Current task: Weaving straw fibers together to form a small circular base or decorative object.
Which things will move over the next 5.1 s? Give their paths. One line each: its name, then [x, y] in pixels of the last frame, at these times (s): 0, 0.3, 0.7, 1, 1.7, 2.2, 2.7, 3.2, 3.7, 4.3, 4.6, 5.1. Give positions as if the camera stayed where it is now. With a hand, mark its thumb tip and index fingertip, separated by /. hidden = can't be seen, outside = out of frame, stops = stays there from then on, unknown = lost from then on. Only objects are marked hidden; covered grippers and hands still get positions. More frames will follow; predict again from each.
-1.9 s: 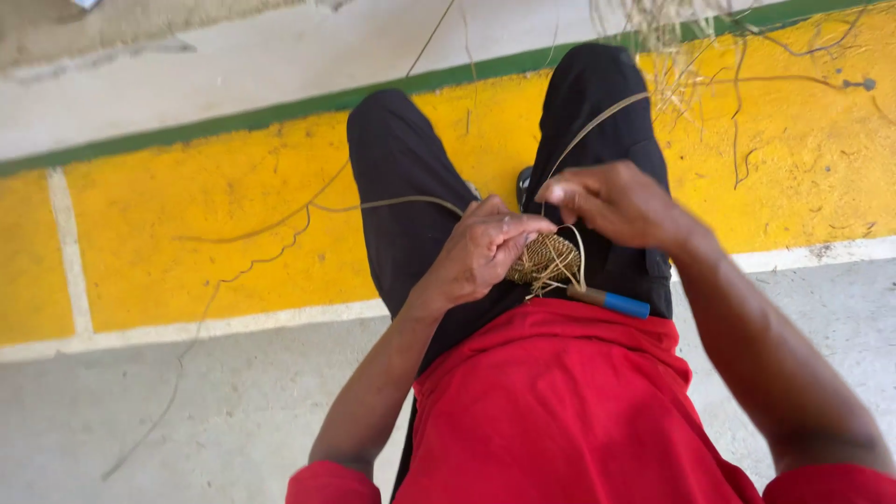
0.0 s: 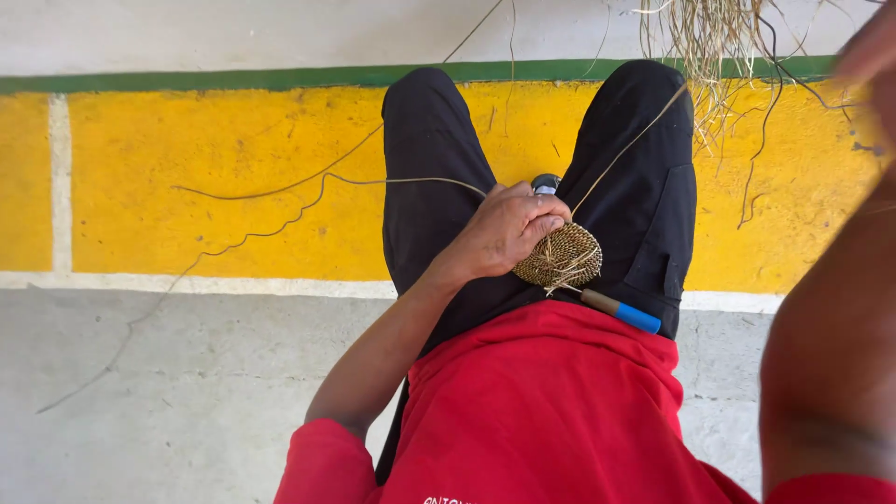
small round woven straw base: [560, 255] [553, 256] [549, 258] [558, 253] [559, 253] [554, 255] [553, 261] [568, 276] [573, 283] [562, 267] [537, 267] [541, 272]
pale straw weaving strand: [637, 137] [605, 304] [573, 240] [710, 246] [617, 134] [613, 132] [618, 154] [718, 290] [651, 438] [575, 169] [653, 381] [689, 373]
long dark wavy fiber: [287, 224] [283, 215] [287, 217] [289, 216] [291, 212] [289, 214] [291, 213] [316, 227] [321, 238] [338, 255] [321, 294] [306, 283]
left hand: [563, 224]/[565, 222] [568, 229]/[565, 228] [568, 217]/[564, 230] [566, 206]/[564, 225] [562, 226]/[575, 218] [561, 226]/[575, 213] [561, 237]/[575, 218] [561, 264]/[594, 251] [558, 284]/[559, 271] [561, 278]/[552, 263] [540, 300]/[516, 293] [524, 307]/[503, 292]
right hand: [878, 34]/[838, 41] [600, 240]/[598, 211] [581, 253]/[570, 247] [893, 296]/[840, 299] [587, 230]/[596, 221] [578, 233]/[585, 228] [576, 238]/[582, 232] [584, 252]/[574, 243] [575, 264]/[576, 258] [580, 290]/[580, 268] [568, 291]/[580, 279] [584, 297]/[584, 279]

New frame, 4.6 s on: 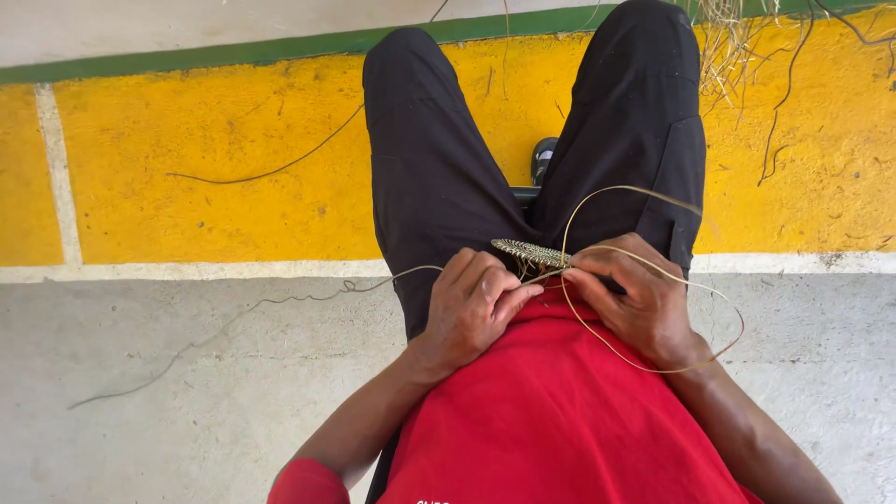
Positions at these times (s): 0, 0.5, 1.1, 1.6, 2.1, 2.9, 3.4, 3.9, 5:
small round woven straw base: [533, 253] [538, 258] [556, 246] [553, 242] [566, 249] [564, 235] [573, 251] [556, 242] [553, 239]
pale straw weaving strand: [658, 370] [696, 360] [695, 301] [667, 339] [696, 383] [586, 232] [608, 194] [648, 124] [762, 151]
long dark wavy fiber: [308, 297] [291, 288] [311, 278] [300, 253] [287, 249] [299, 262] [293, 242] [278, 262] [275, 265]
left hand: [538, 288]/[511, 283] [520, 297]/[497, 283] [552, 231]/[557, 218] [556, 220]/[562, 200] [549, 233]/[575, 222] [546, 216]/[567, 204] [559, 239]/[585, 230] [559, 198]/[561, 195] [560, 191]/[557, 196]
right hand: [567, 278]/[579, 265] [585, 282]/[584, 263] [586, 195]/[574, 196] [577, 219]/[589, 230] [560, 181]/[579, 192] [543, 131]/[571, 149] unknown

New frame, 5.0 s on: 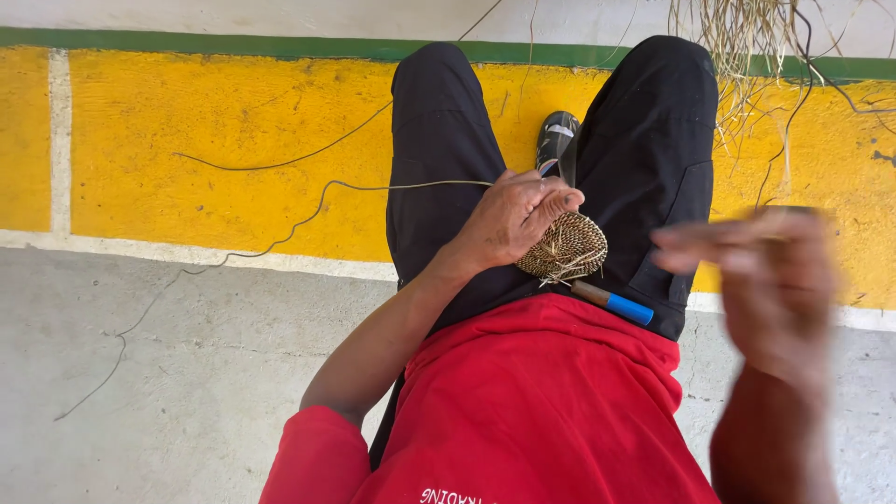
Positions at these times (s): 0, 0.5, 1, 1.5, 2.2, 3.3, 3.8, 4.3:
small round woven straw base: [564, 246] [561, 246] [559, 249] [554, 259] [567, 261] [567, 264] [579, 256] [575, 261]
pale straw weaving strand: [784, 175] [698, 144] [653, 169] [594, 352] [568, 381] [536, 419] [650, 397] [598, 174]
long dark wavy fiber: [287, 238] [285, 239] [289, 245] [299, 255] [302, 248] [297, 245] [298, 233] [309, 257]
left hand: [577, 200]/[572, 206] [562, 217]/[567, 211] [563, 221]/[585, 199] [561, 240]/[584, 218] [557, 252]/[555, 241] [556, 248]/[583, 242] [574, 234]/[590, 232] [571, 238]/[586, 234]
right hand: [734, 267]/[740, 233] [596, 227]/[604, 218] [584, 224]/[604, 217] [574, 254]/[576, 239] [578, 225]/[575, 219] [583, 224]/[575, 216] [595, 201]/[584, 201] [639, 113]/[620, 134]

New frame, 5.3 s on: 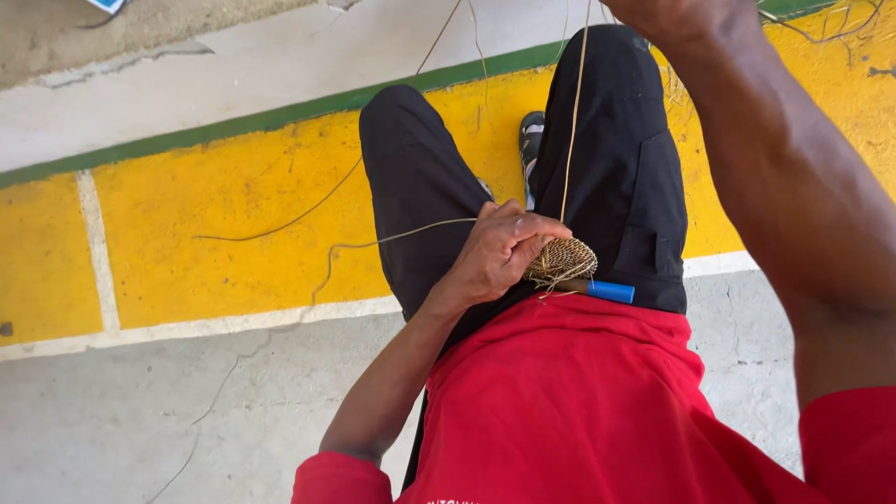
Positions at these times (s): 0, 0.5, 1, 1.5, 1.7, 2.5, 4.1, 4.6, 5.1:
small round woven straw base: [561, 260] [546, 256] [539, 262] [539, 251] [539, 252] [535, 260] [552, 270] [556, 264] [555, 258]
pale straw weaving strand: [579, 157] [590, 144] [546, 156] [675, 196] [621, 118] [555, 163] hidden [598, 165] [592, 125]
long dark wavy fiber: [301, 315] [305, 343] [297, 327] [294, 336] [292, 340] [303, 336] [312, 327] [306, 319] [303, 318]
left hand: [551, 242]/[563, 237] [540, 223]/[550, 221] [543, 217]/[538, 228] [540, 197]/[536, 221] [533, 211]/[544, 209] [535, 230]/[551, 212] [539, 246]/[556, 239] [547, 241]/[563, 237] [546, 239]/[557, 232]

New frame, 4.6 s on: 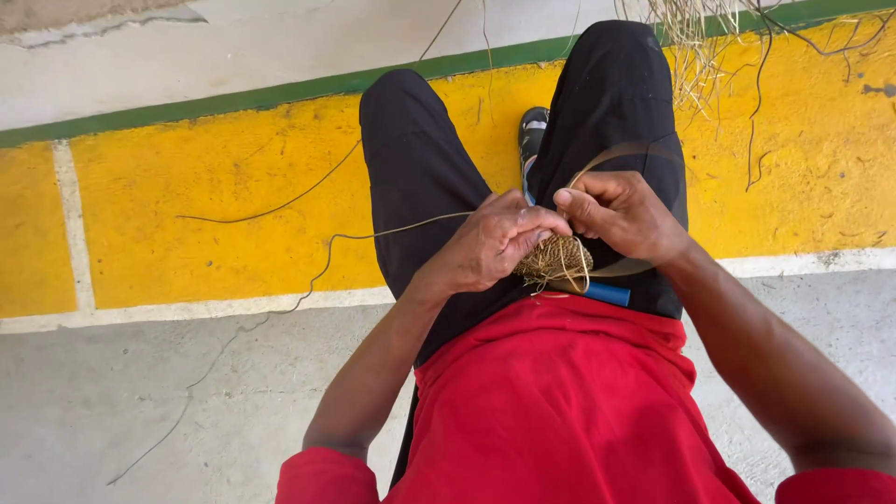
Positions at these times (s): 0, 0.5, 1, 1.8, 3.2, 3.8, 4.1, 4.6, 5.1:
small round woven straw base: [554, 259] [553, 253] [543, 249] [542, 245] [544, 254] [535, 263] [547, 277] [540, 267] [543, 262]
pale straw weaving strand: [602, 158] [597, 117] [603, 141] [617, 204] [618, 112] [573, 149] [594, 347] [527, 148] [606, 168]
long dark wavy fiber: [294, 308] [291, 306] [286, 323] [285, 312] [286, 306] [289, 303] [304, 321] [300, 325] [294, 318]
left hand: [546, 235]/[563, 232] [546, 233]/[557, 227] [542, 213]/[548, 211] [539, 190]/[555, 208] [545, 230]/[558, 216] [539, 243]/[556, 216] [527, 268]/[554, 245] [527, 260]/[549, 224] [528, 252]/[530, 248]
right hand: [563, 195]/[568, 216] outside/[669, 25] unknown

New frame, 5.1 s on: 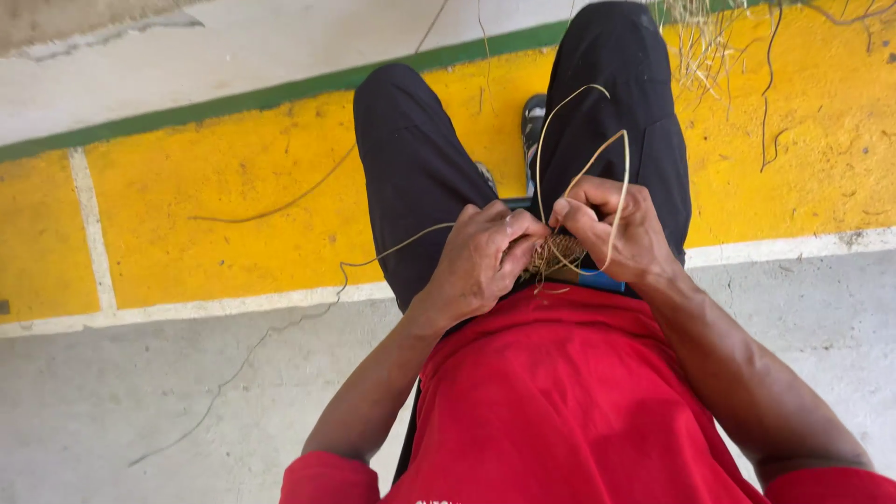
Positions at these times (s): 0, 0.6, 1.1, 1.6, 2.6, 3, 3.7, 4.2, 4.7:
small round woven straw base: [556, 253] [559, 257] [556, 256] [550, 246] [554, 244] [540, 245] [539, 249] stops
pale straw weaving strand: [620, 154] [642, 375] [574, 95] [520, 116] [557, 111] [574, 108] [658, 231] [603, 132] [503, 178]
long dark wavy fiber: [308, 316] [313, 308] [302, 322] [305, 333] [287, 321] [305, 356] [298, 355] [303, 335] [300, 335]
left hand: [539, 244]/[542, 239] [542, 253]/[560, 240] [539, 237]/[560, 226] [533, 223]/[546, 212] [542, 216]/[546, 203] [540, 213]/[539, 212] [535, 199]/[536, 213] [534, 234]/[540, 213] [536, 238]/[544, 212]
right hand: [563, 208]/[564, 224] [545, 206]/[559, 206] [560, 192]/[551, 199] [533, 180]/[553, 195] unknown

